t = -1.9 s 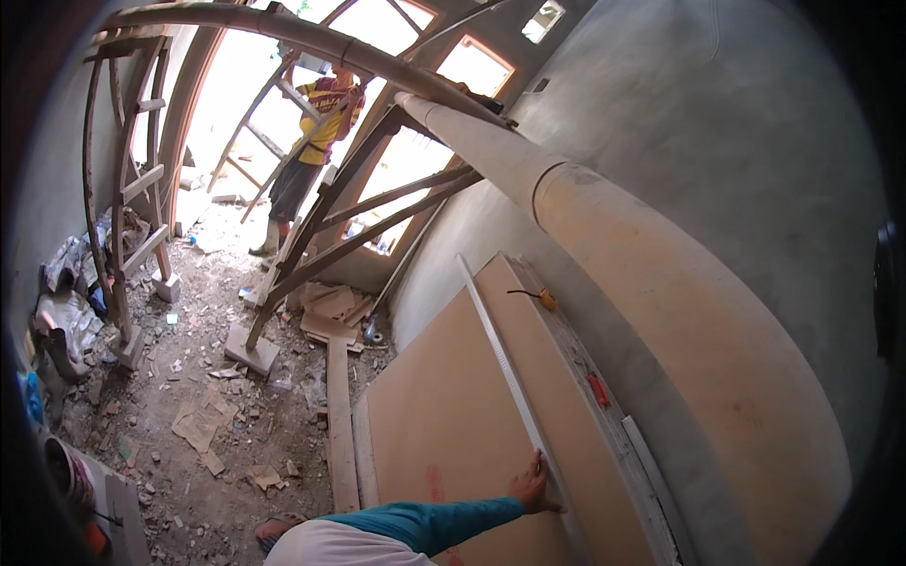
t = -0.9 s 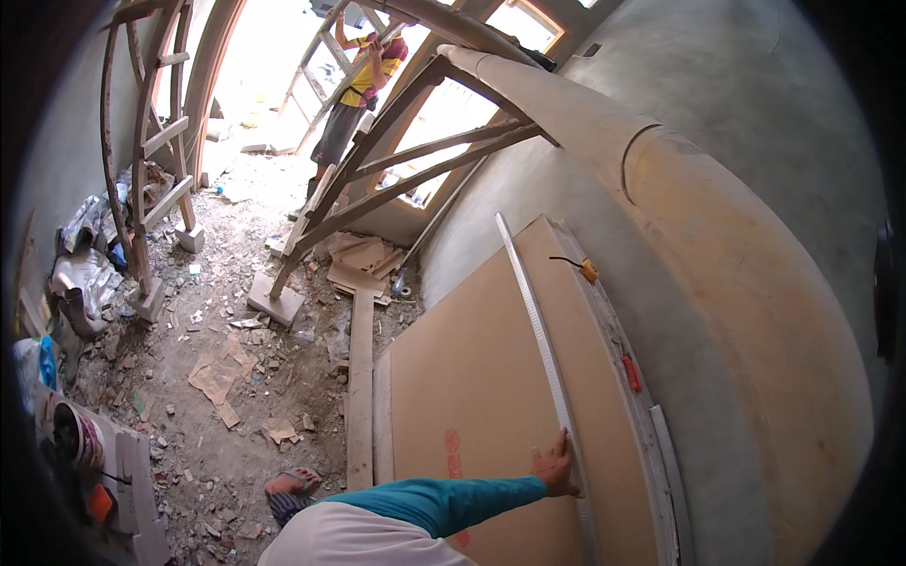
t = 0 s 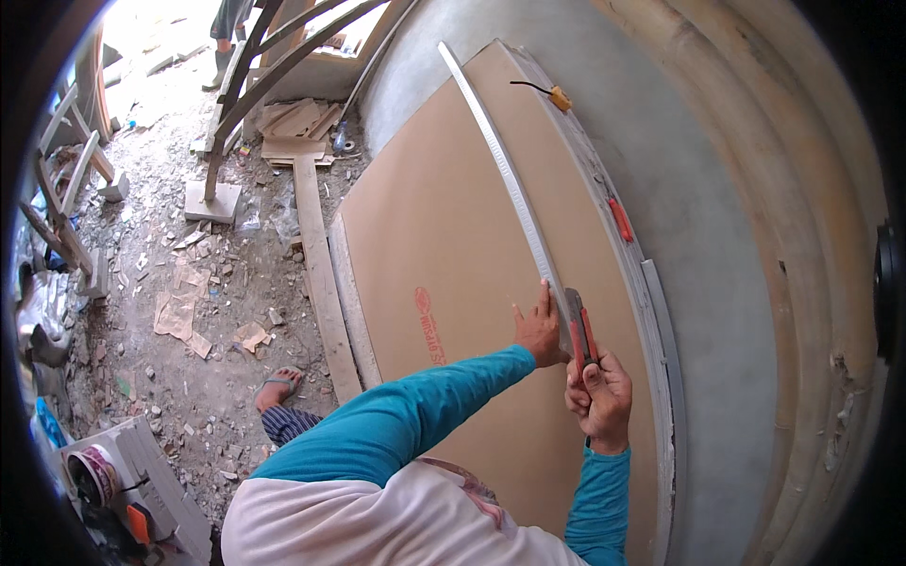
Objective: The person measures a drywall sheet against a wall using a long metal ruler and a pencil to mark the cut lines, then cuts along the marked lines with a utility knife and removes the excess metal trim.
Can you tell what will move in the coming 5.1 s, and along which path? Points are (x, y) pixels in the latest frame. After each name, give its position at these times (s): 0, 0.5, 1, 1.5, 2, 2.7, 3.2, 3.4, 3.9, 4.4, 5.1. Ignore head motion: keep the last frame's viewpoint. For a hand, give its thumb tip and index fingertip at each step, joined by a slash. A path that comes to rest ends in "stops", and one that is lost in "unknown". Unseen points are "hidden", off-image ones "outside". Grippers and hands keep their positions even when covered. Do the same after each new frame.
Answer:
long silver metal straightedge: (549, 276) (549, 278) (539, 231) (545, 216) (547, 214) (459, 70) (459, 72) (459, 76) (476, 107) (496, 145) (541, 253)
red utility knife: (580, 335) (589, 278) (493, 105) (465, 68) (464, 70) (467, 77) (470, 84) (474, 90) (493, 126) (515, 178) (556, 286)
left hand: (566, 356)/(546, 291) (569, 363)/(550, 293) (570, 361)/(557, 300) (569, 371)/(562, 315) (570, 370)/(564, 318) (574, 367)/(571, 321) (571, 367)/(564, 323) (573, 348)/(568, 318) (566, 358)/(565, 334) (561, 346)/(559, 317) (564, 345)/(556, 299)
right hand: (597, 363)/(580, 341) (588, 299)/(588, 282) (492, 115)/(498, 107) (465, 75)/(474, 75) (466, 77)/(470, 73) (466, 86)/(474, 89) (470, 96)/(477, 96) (474, 103)/(481, 104) (491, 140)/(500, 140) (516, 199)/(522, 196) (549, 317)/(565, 305)

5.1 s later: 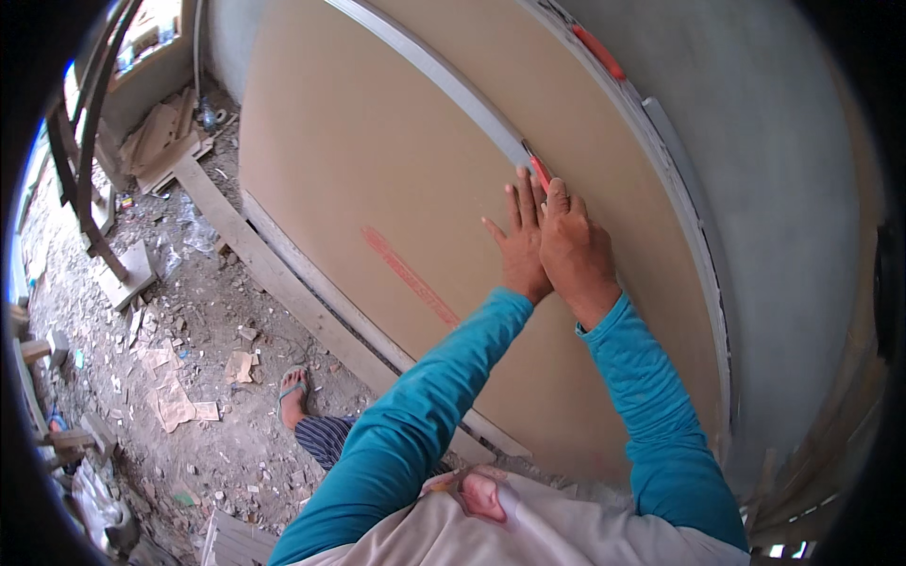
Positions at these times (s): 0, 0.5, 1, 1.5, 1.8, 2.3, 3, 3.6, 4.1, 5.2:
long silver metal straightedge: (495, 127) (573, 220) (606, 261) (607, 272) (600, 286) (589, 314) (641, 338) (648, 349) (658, 365) (644, 352)
red utility knife: (539, 171) (610, 272) (649, 349) (665, 393) (668, 406) (692, 429) (702, 401) (704, 396) (703, 395) (670, 395)
left hand: (574, 238)/(542, 184) (594, 265)/(532, 181) (601, 265)/(539, 177) (561, 250)/(588, 212) (529, 229)/(562, 224) (510, 220)/(522, 177) (536, 215)/(495, 151) (644, 378)/(650, 336) (648, 372)/(645, 337) (640, 366)/(638, 327)
right hand: (546, 217)/(562, 193) (614, 308)/(628, 283) (648, 373)/(661, 353) (663, 414)/(675, 397) (664, 425)/(676, 411) (681, 425)/(692, 425) (692, 391)/(704, 395) (692, 388)/(701, 392) (694, 393)/(707, 392) (669, 413)/(677, 400)

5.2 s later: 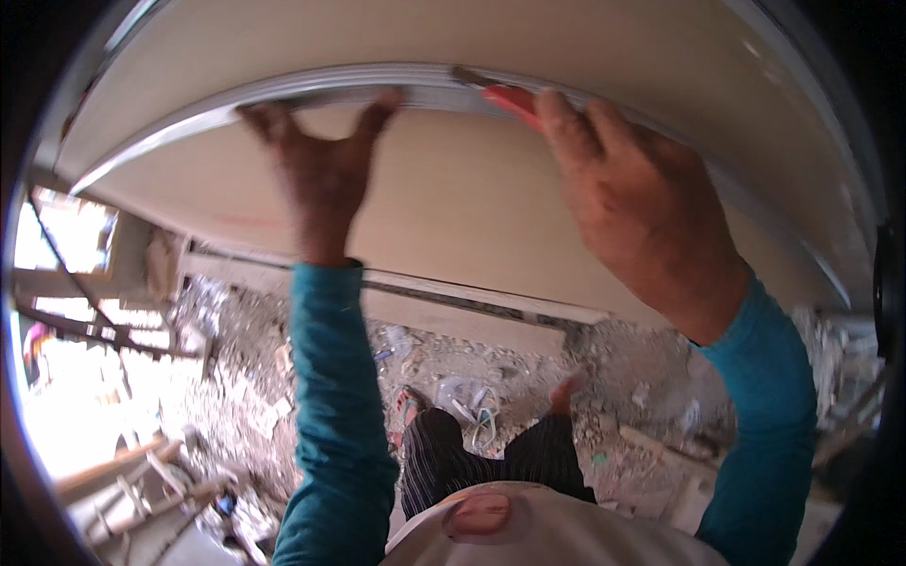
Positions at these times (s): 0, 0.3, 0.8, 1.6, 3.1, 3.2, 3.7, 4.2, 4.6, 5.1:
long silver metal straightedge: (382, 82) (485, 95) (544, 112) (551, 117) (564, 154) (541, 149) (626, 123) (710, 138) (684, 169) (688, 190)
red utility knife: (512, 100) (665, 159) (780, 237) (787, 239) (843, 252) (834, 225) (824, 177) (826, 177) (817, 168) (846, 315)
left hand: (395, 111)/(262, 94) (363, 112)/(293, 83) (324, 110)/(273, 92) (321, 101)/(256, 99) (304, 119)/(237, 113) (310, 117)/(240, 112) (355, 117)/(253, 112) (654, 86)/outside (616, 73)/(651, 23) (573, 18)/outside
right hand: (588, 154)/(564, 99) (704, 225)/(705, 173) (784, 282)/(799, 247) (798, 278)/(806, 248) (830, 254)/(850, 254) (818, 222)/(845, 225) (800, 165)/(839, 175) (802, 169)/(839, 181) (794, 179)/(833, 183) (847, 320)/(845, 316)

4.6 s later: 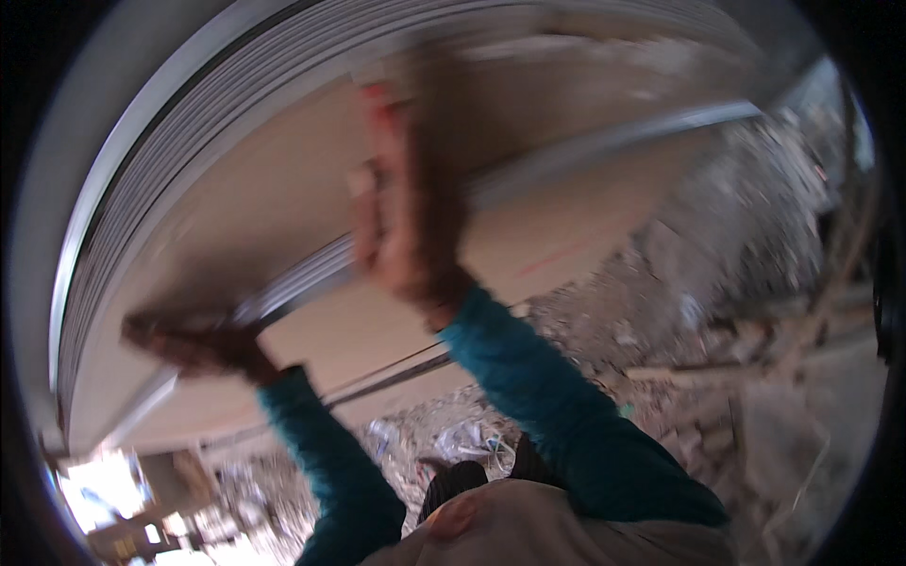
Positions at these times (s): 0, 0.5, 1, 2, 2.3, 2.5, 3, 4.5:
long silver metal straightedge: (326, 265) (435, 200) (455, 184) (446, 190) (442, 192) (441, 193) (432, 198) (351, 243)
red utility knife: (382, 120) (753, 133) (750, 120) (737, 111) (736, 113) (734, 112) (723, 119) (587, 171)
left hand: (214, 281)/(148, 326) (154, 329)/(120, 321) (149, 325)/(120, 323) (152, 323)/(123, 321) (151, 324)/(123, 320) (152, 320)/(124, 317) (149, 319)/(127, 314) (156, 311)/(132, 308)
right hand: (372, 178)/(425, 98) (758, 137)/(752, 134) (755, 117)/(750, 124) (725, 122)/(730, 121) (728, 116)/(732, 121) (722, 123)/(726, 122) (725, 119)/(721, 128) (581, 183)/(569, 180)

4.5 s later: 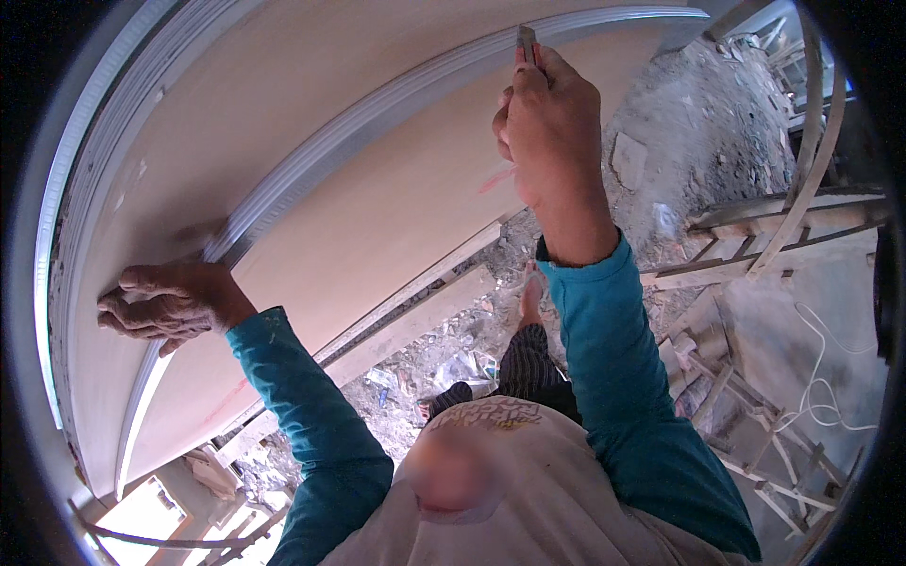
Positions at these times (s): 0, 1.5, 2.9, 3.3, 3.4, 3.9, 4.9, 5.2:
long silver metal straightedge: (304, 166) (257, 210) (320, 368) (374, 446) (383, 479) (360, 493) (277, 520) (243, 529)
red utility knife: (528, 57) (451, 131) hidden hidden hidden hidden hidden hidden
left hand: (122, 273)/(104, 294) (137, 265)/(109, 292) (307, 368)/(316, 358) (405, 417)/(415, 382) (444, 433)/(442, 400) (448, 417)/(452, 402) (427, 462)/(416, 434) (426, 495)/(405, 464)
right hand: (523, 67)/(511, 68) (439, 177)/(443, 141) unknown

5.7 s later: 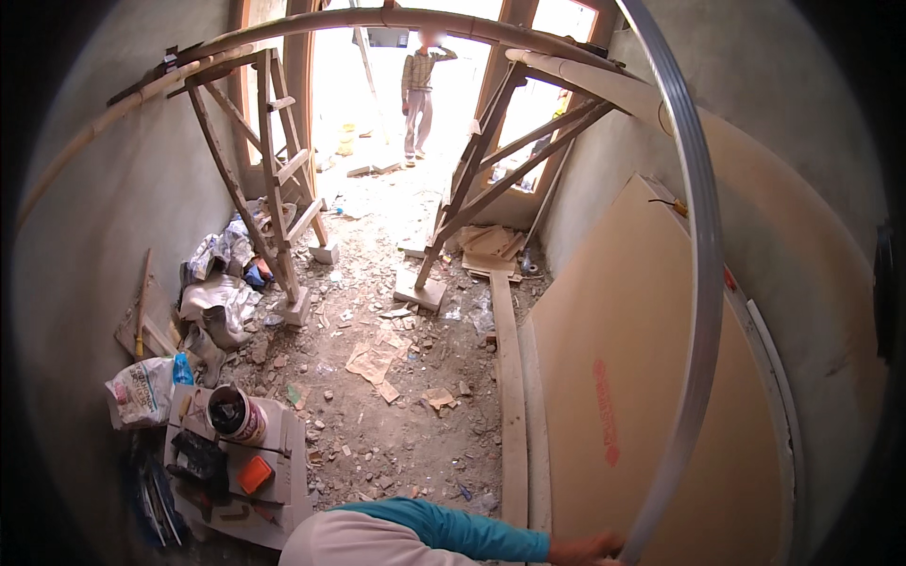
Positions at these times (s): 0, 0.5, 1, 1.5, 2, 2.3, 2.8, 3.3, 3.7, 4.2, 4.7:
long silver metal straightedge: (706, 311) (759, 288) (640, 253) (556, 186) (531, 167) (516, 174) (504, 179) (496, 189) (509, 190) (501, 198) (496, 200)
red utility knife: hidden hidden hidden hidden hidden hidden outside outside outside (678, 532) (768, 448)
left hand: outside/(646, 555) (685, 464)/(685, 469) (666, 271)/(654, 290) (552, 171)/(544, 184) (529, 167)/(521, 172) (526, 180)/(527, 182) (513, 196)/(508, 197) (510, 193)/(503, 193) (512, 197)/(502, 195) (471, 305)/(456, 298) (389, 403)/(372, 399)
right hand: outside/(556, 563) outside outside (547, 530)/(552, 532) (545, 506)/(549, 512) (529, 552)/(521, 559) outside outside outside (660, 550)/(667, 558) (767, 451)/(781, 452)

